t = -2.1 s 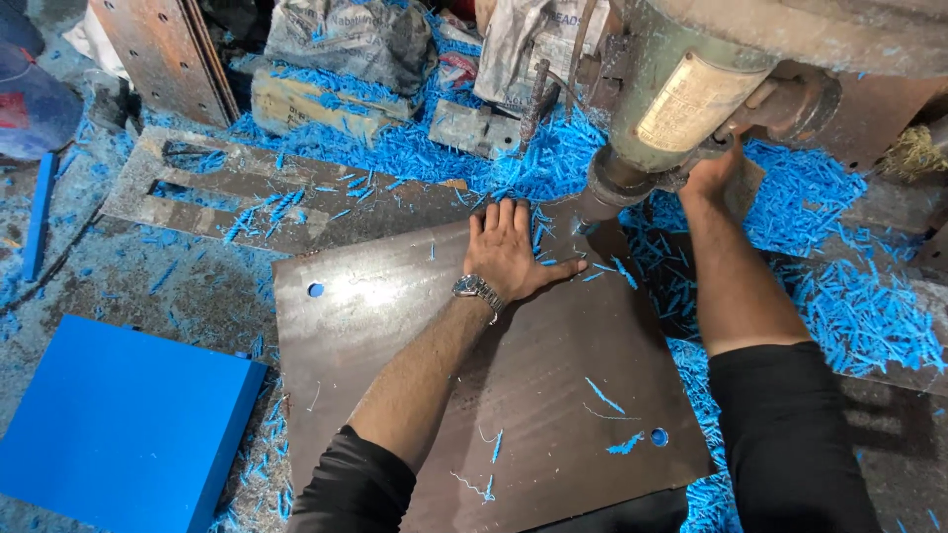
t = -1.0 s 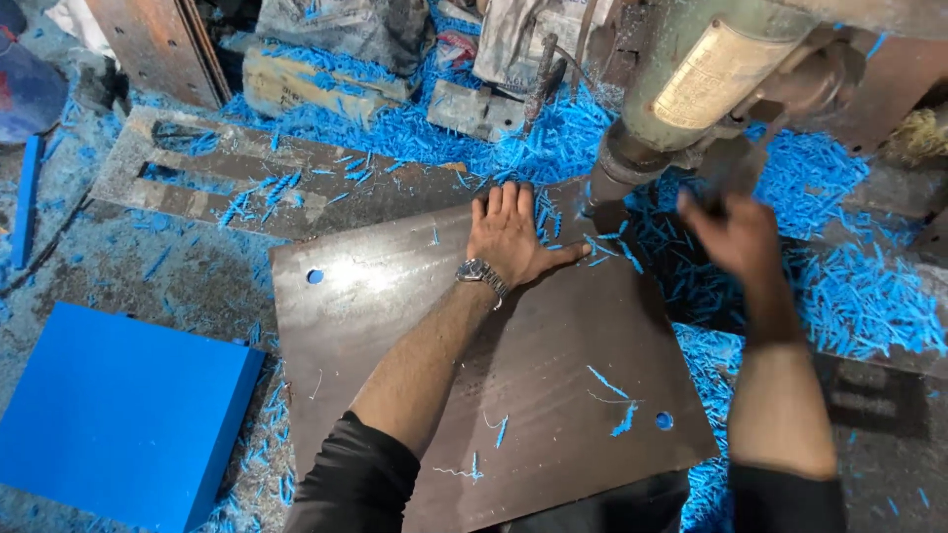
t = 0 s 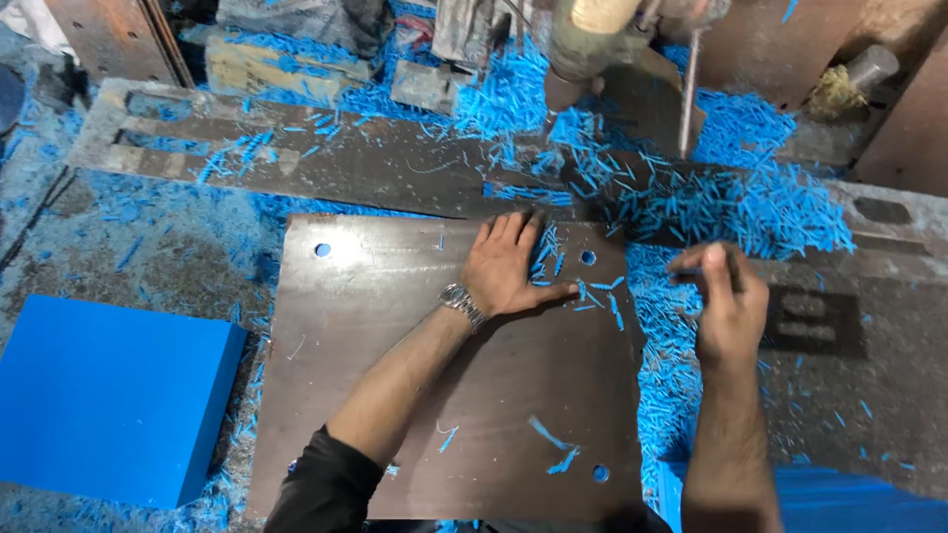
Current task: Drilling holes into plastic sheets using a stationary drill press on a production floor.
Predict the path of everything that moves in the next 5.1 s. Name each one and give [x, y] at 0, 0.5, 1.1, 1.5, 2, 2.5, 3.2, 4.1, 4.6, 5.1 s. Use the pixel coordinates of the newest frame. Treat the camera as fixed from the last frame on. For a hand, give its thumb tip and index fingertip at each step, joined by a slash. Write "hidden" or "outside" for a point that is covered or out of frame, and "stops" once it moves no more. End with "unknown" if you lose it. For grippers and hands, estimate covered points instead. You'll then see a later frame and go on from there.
brown square template plate with corner holes: [449, 367] [454, 361] [458, 361] [443, 355] [414, 327] [415, 338] [410, 332] stops
left hand: [571, 288]/[531, 212] [724, 448]/[724, 415] outside/[651, 527] outside outside [346, 381]/[318, 348] stops
right hand: [716, 250]/[690, 265] [776, 296]/[751, 309] [587, 279]/[598, 262] [601, 307]/[620, 299] [559, 379]/[582, 365] [477, 214]/[485, 178] [527, 219]/[524, 185] [496, 219]/[489, 200] [585, 220]/[594, 193] [524, 202]/[541, 171]

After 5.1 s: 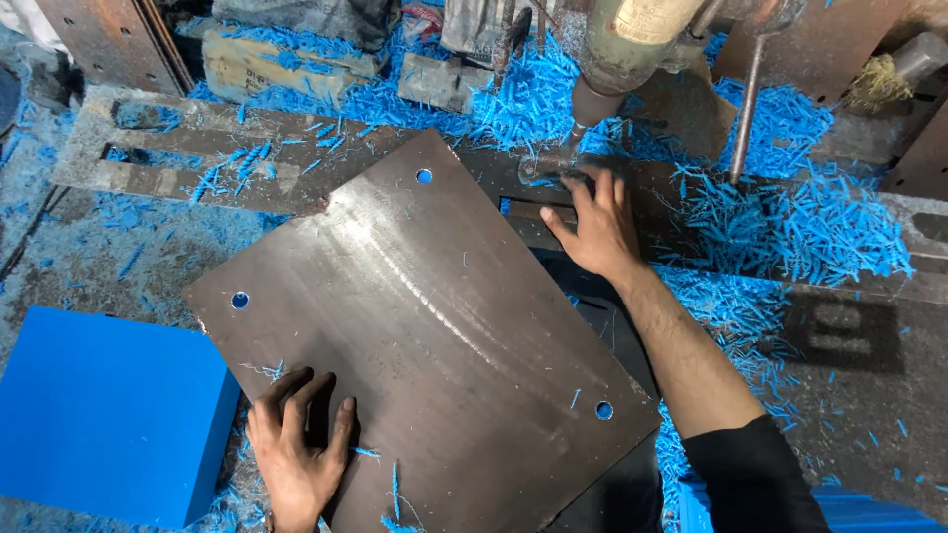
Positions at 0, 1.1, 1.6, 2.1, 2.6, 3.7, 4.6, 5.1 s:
brown square template plate with corner holes: [421, 352] [423, 353] [423, 354] [427, 355] [426, 367] [506, 343] stops
left hand: [352, 408]/[327, 380] [351, 408]/[326, 380] [352, 409]/[327, 382] [289, 398]/[234, 385] [272, 381]/[278, 380] [367, 284]/[357, 279] [370, 266]/[356, 260] [372, 278]/[372, 267]
right hand: [546, 211]/[564, 177] [543, 202]/[563, 182] [562, 197]/[584, 180] [613, 343]/[617, 331] [594, 455]/[602, 415] [645, 515]/[649, 459] [642, 504]/[656, 454] [652, 512]/[660, 459]

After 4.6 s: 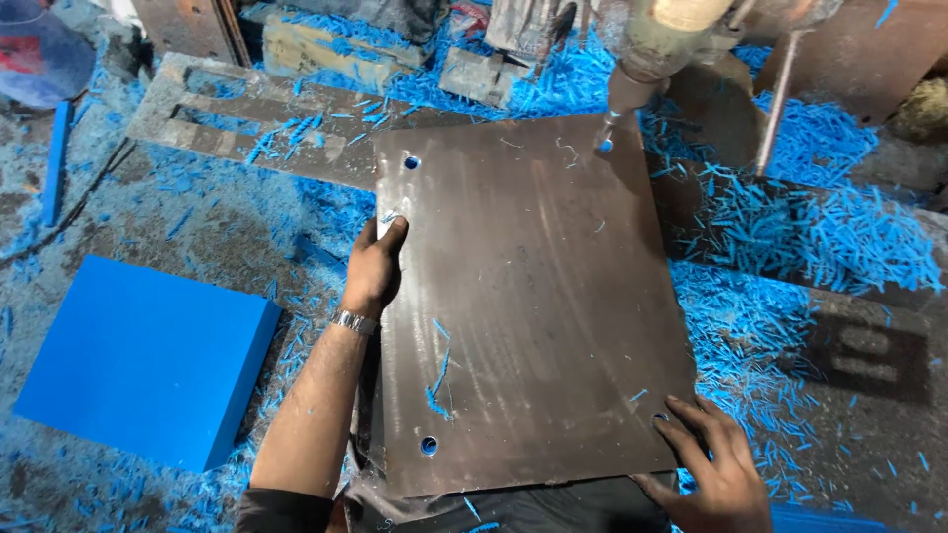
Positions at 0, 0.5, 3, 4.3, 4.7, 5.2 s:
drill press feed handle: [778, 104] [778, 104] [915, 66] [831, 145] [826, 146] [814, 146]
left hand: [398, 223]/[384, 220] [399, 233]/[400, 227] [581, 191]/[541, 128] [580, 190]/[533, 127] stops
right hand: [640, 474]/[658, 425] [650, 484]/[663, 433] outside [827, 223]/[848, 196] [815, 227]/[838, 202] [797, 228]/[814, 204]

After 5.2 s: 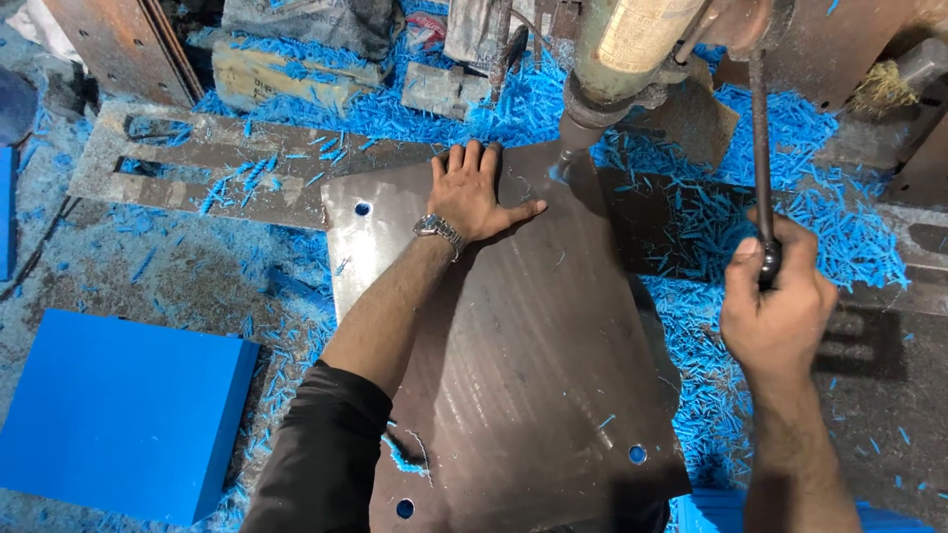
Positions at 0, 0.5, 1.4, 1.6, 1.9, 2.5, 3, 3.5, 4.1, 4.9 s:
drill press feed handle: [761, 155] [757, 159] [744, 159] [740, 160] [735, 161] [727, 152] [717, 143] [710, 140] [710, 128] [708, 114]
right hand: [749, 245]/[764, 219] [738, 247]/[752, 225] [717, 243]/[727, 226] [713, 244]/[725, 226] [704, 242]/[715, 226] [688, 228]/[705, 222] [674, 214]/[695, 210] [667, 204]/[688, 198] [659, 189]/[685, 179] [658, 156]/[698, 146]

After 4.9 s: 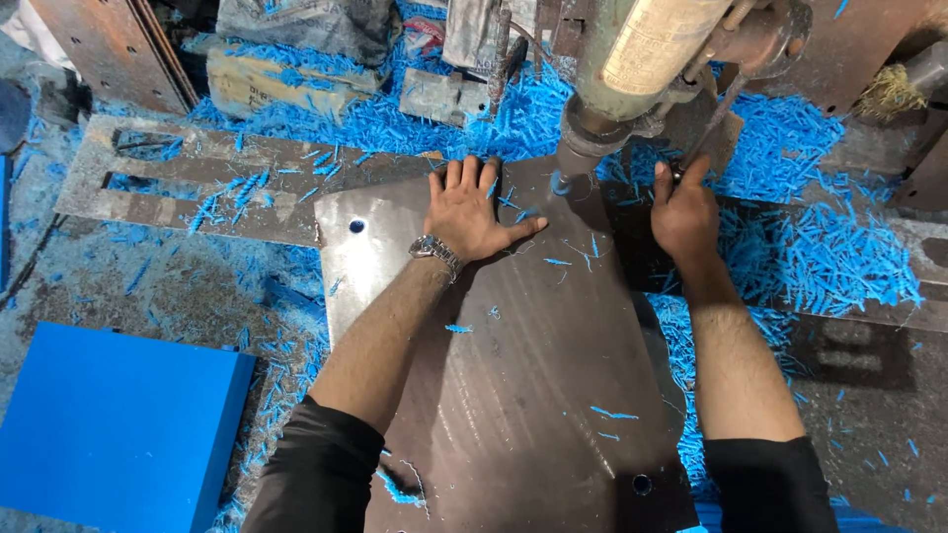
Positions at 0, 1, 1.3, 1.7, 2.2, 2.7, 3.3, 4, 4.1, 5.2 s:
drill press feed handle: [711, 126] [705, 107] [708, 101] [708, 95] [703, 95] [715, 81] [719, 73] [736, 61] [737, 63] outside
right hand: [660, 168]/[701, 158] [663, 137]/[708, 125] [664, 129]/[709, 115] [668, 121]/[711, 101] [668, 117]/[698, 92] [716, 77]/[707, 77] [705, 54]/[689, 48] [680, 39]/[679, 31] [674, 46]/[677, 37] outside

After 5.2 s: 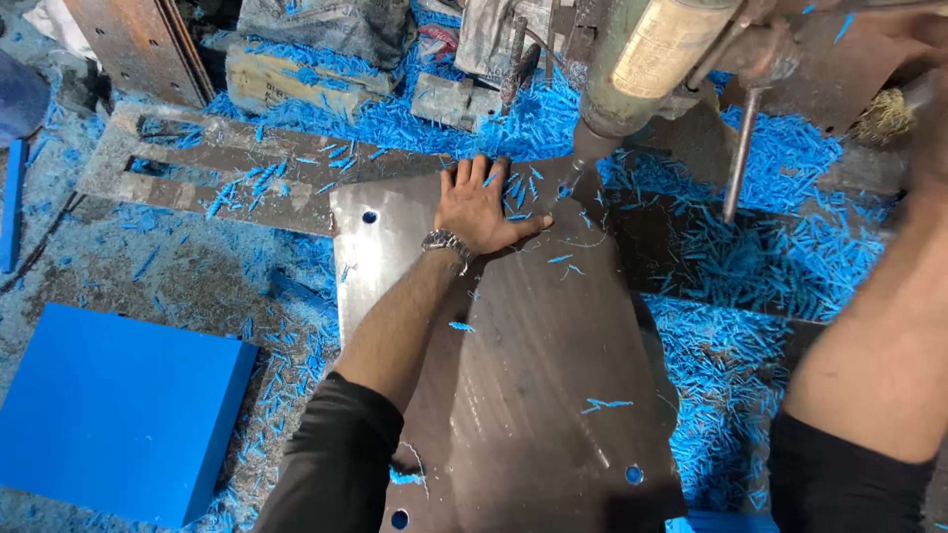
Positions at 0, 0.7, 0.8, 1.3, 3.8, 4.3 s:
brown square template plate with corner holes: [501, 352] [508, 356] [508, 359] [495, 371] hidden [917, 398]
drill press feed handle: [829, 22] [749, 164] stops
left hand: [547, 224]/[498, 159] [418, 205]/[392, 189] [406, 208]/[378, 193] [331, 291]/[295, 294] [846, 415]/[797, 406] [496, 381]/[487, 355]
right hand: outside/[885, 21] [655, 530]/[680, 461] [657, 518]/[681, 454] [699, 405]/[703, 399] unknown

